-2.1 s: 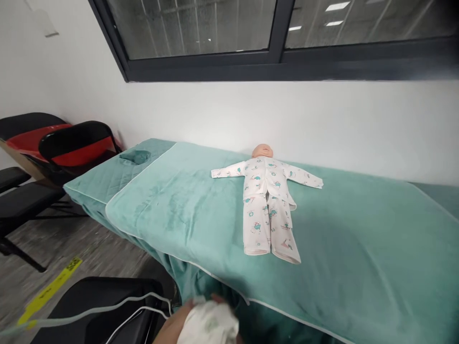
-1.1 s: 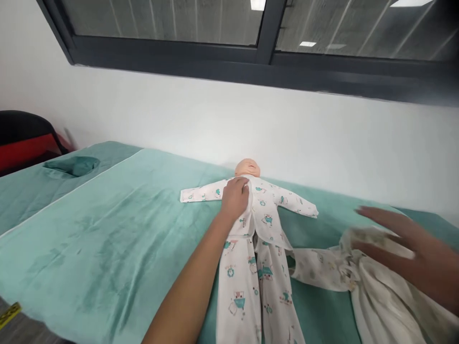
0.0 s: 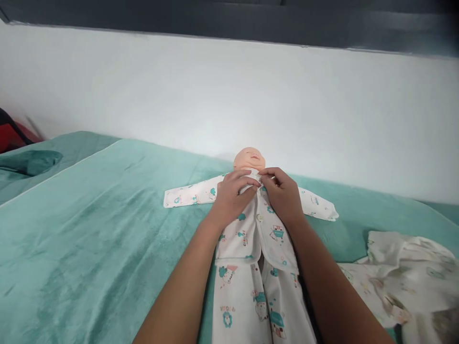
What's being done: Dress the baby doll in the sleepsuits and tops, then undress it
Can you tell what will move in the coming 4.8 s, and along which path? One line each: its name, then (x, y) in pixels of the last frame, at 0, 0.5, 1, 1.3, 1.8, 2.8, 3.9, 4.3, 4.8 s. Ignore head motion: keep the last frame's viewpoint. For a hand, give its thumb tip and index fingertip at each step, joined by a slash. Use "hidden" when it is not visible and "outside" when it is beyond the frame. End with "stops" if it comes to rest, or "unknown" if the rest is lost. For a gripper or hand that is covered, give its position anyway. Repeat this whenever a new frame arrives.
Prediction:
printed baby top: (257, 225) (257, 222) (260, 219) (261, 221) (260, 222) (256, 220) (260, 215) (262, 217) (225, 207)
left hand: (254, 187)/(262, 188) (259, 193)/(261, 197) (259, 212)/(264, 212) (264, 225)/(263, 225) (263, 223)/(265, 225) (247, 204)/(246, 200) (264, 209)/(250, 209) (252, 212)/(248, 216) (222, 199)/(218, 197)
right hand: (266, 179)/(261, 176) (269, 190)/(263, 190) (268, 194)/(266, 207) (262, 201)/(262, 212) (263, 194)/(264, 204) (264, 200)/(261, 193) (270, 192)/(274, 187) (271, 192)/(273, 190) (278, 189)/(279, 190)

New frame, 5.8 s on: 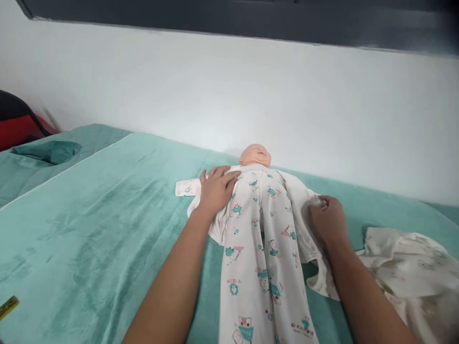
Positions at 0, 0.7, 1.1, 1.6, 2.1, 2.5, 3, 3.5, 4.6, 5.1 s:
printed baby top: (298, 210) (301, 214) (216, 218) (218, 218) (224, 212) (220, 214) (215, 213) (298, 215) hidden hidden
baby doll: (257, 176) (257, 176) (254, 170) (257, 170) (279, 168) (268, 173) (259, 175) (266, 174) (250, 168) (245, 170)
left hand: (233, 179)/(239, 174) (221, 180)/(224, 173) (214, 177)/(216, 173) (215, 175)/(216, 181) (210, 179)/(214, 178) (212, 184)/(211, 162) (207, 187)/(208, 176) (254, 184)/(263, 176) (282, 173)/(283, 170) (277, 172)/(279, 167)
right hand: (314, 206)/(318, 198) (337, 246)/(327, 224) (222, 180)/(222, 182) (223, 183)/(221, 182) (250, 169)/(246, 164) (237, 176)/(230, 172) (279, 177)/(273, 171) (300, 185)/(300, 178) unknown

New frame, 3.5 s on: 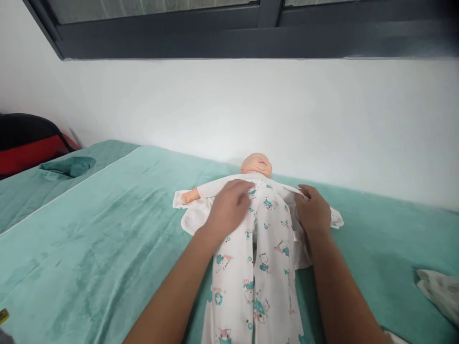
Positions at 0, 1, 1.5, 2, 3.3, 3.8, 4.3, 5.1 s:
printed baby top: (297, 225) hidden hidden (299, 247) stops
printed baby pants: (255, 266) (255, 266) (255, 266) (255, 266) (242, 295) (244, 300) stops
baby doll: (256, 183) (243, 177) (239, 179) (243, 186) (238, 202) (244, 211) stops
left hand: (244, 194)/(254, 185) (273, 182)/(276, 179) (269, 181)/(273, 176) (254, 184)/(250, 182) (238, 193)/(235, 203) (234, 189)/(233, 200) stops

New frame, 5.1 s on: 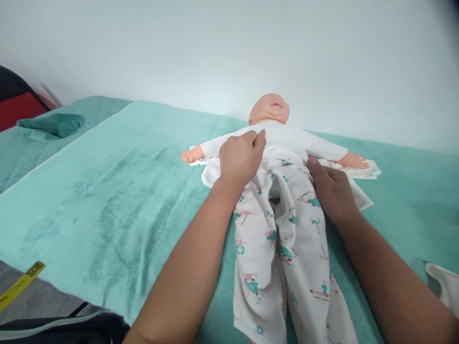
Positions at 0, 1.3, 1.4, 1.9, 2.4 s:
printed baby pants: (283, 244) (282, 263) (282, 268) (291, 293) (293, 287)
left hand: (264, 131)/(256, 151) (251, 243)/(243, 227) (264, 267)/(248, 239) outside/(261, 271) outside/(275, 265)
right hand: (307, 161)/(319, 186) (313, 232)/(312, 227) (310, 249)/(306, 235) outside/(331, 264) outside/(329, 282)

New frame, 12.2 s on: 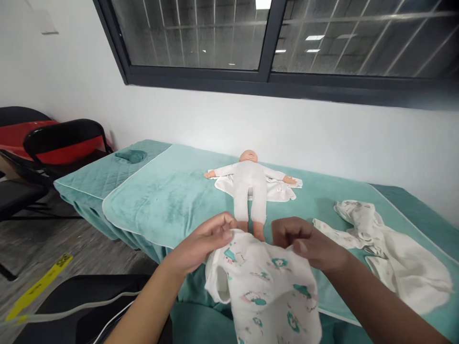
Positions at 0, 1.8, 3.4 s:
printed baby pants: (265, 287) (207, 209) (213, 206)
left hand: (234, 234)/(232, 238) (208, 198)/(203, 192) (173, 173)/(172, 170)
right hand: (288, 244)/(291, 253) (228, 174)/(230, 172) (216, 157)/(219, 161)

